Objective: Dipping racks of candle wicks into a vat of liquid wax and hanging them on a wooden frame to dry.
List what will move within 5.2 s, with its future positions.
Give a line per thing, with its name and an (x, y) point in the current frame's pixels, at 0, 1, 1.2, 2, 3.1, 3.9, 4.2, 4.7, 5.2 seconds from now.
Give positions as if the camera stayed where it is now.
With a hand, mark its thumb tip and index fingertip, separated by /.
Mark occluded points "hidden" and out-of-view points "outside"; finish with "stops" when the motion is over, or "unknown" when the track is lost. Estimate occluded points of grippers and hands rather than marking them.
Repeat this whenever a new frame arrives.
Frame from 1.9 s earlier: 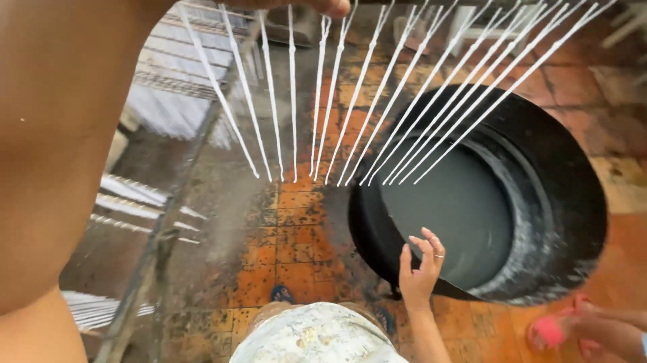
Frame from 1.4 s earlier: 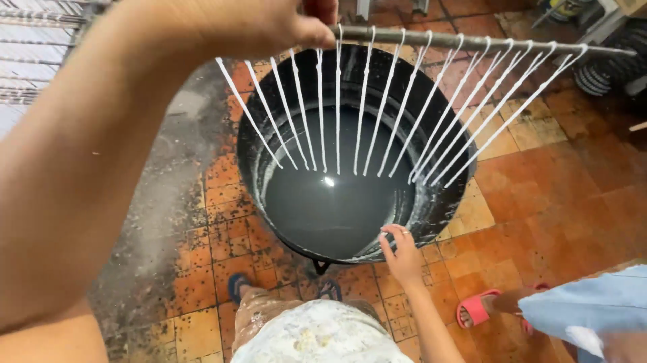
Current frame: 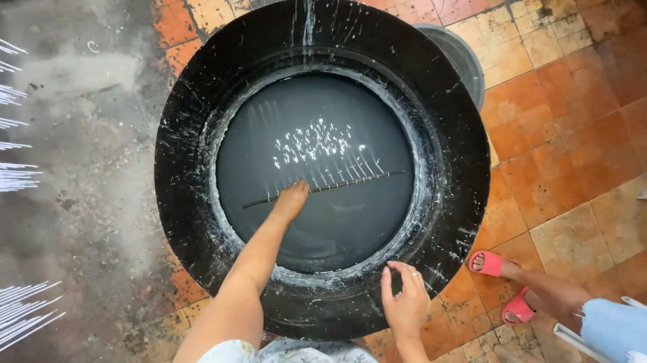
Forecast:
wooden stick with hanging white candle wicks: (323, 189) (314, 151) (310, 141) (342, 286) (356, 280) (319, 142) (317, 179) (314, 166) (325, 136)
left hand: (297, 196)/(303, 190) (287, 156)/(292, 154) (294, 136)/(290, 137) (272, 287)/(264, 290) (320, 286)/(305, 278) (307, 148)/(304, 142) (298, 182)/(303, 178) (294, 171)/(300, 168) (291, 131)/(302, 136)
right hand: (388, 270)/(388, 265) (386, 275)/(388, 267) (399, 263)/(401, 257) (503, 301)/(512, 283) (477, 302)/(482, 280) (368, 286)/(376, 266) (368, 279)/(375, 264) (371, 281)/(375, 271) (434, 243)/(433, 229)

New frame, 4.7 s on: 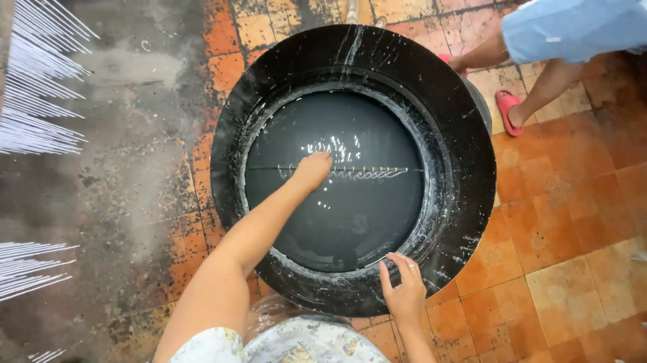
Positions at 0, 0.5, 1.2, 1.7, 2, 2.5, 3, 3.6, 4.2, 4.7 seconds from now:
wooden stick with hanging white candle wicks: (336, 168) (369, 122) (390, 187) (396, 210) (397, 214) (396, 212) (372, 158) (340, 155) (333, 175) (351, 148)
left hand: (317, 171)/(323, 168) (342, 114)/(351, 119) (366, 181)/(357, 176) (364, 209)/(357, 203) (344, 211)/(339, 201) (379, 222)/(374, 202) (363, 163)/(355, 154) (334, 160)/(329, 156) (328, 181)/(323, 176) (351, 153)/(341, 148)
right hand: (382, 266)/(386, 258) (450, 213)/(451, 201) (446, 207)/(446, 200) (442, 226)/(441, 215) (444, 228)/(446, 219) (447, 232)/(447, 223) (430, 211)/(449, 179) (381, 266)/(387, 250) (382, 267)/(386, 256) (382, 269)/(386, 258)

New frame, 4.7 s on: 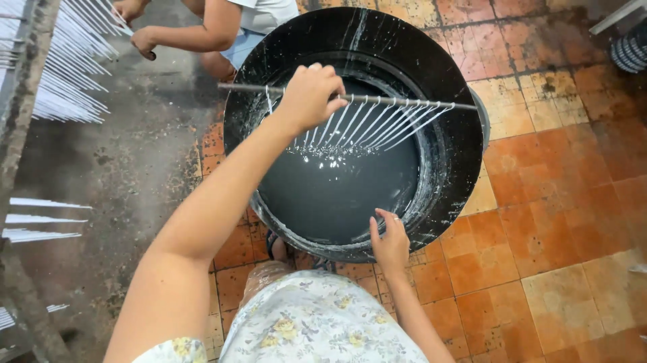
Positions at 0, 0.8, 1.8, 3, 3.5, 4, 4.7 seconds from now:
wooden stick with hanging white candle wicks: (349, 98) (380, 87) (361, 125) (359, 75) (340, 117) (329, 146) (349, 75)
left hand: (348, 103)/(340, 98) (381, 93)/(365, 82) (359, 131)/(348, 123) (356, 81)/(347, 74) (329, 121)/(327, 114) (322, 151)/(319, 145) (348, 83)/(339, 73)

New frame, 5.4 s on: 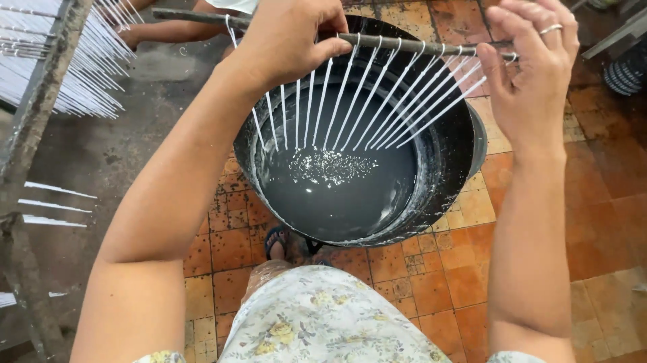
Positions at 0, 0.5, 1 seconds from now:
wooden stick with hanging white candle wicks: (356, 39) (351, 65) (352, 72)
left hand: (348, 47)/(339, 37) (346, 71)/(336, 61) (348, 79)/(337, 68)
right hand: (478, 37)/(491, 13) (446, 82)/(450, 75) (442, 90)/(447, 83)

